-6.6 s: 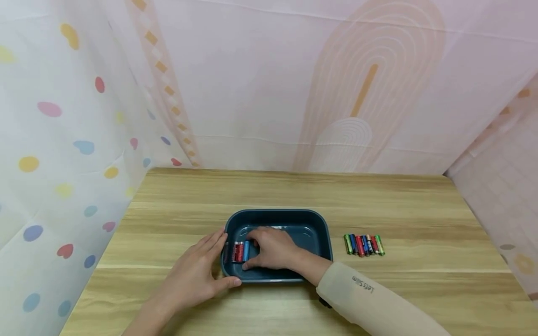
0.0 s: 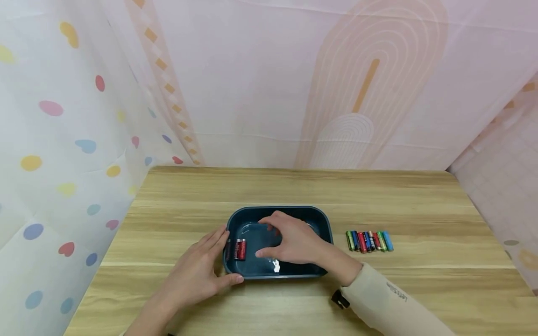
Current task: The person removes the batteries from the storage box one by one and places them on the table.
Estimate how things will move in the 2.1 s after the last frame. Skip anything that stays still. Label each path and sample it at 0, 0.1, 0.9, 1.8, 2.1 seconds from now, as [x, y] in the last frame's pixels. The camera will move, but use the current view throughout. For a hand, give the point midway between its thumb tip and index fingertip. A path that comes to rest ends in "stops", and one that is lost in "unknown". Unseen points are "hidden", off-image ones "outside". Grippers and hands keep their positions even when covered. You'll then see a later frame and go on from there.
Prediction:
red battery: [243, 249] [243, 249] [243, 249] [250, 241] [260, 234]
right hand: [246, 237] [242, 239] [229, 248] [236, 242] [246, 235]

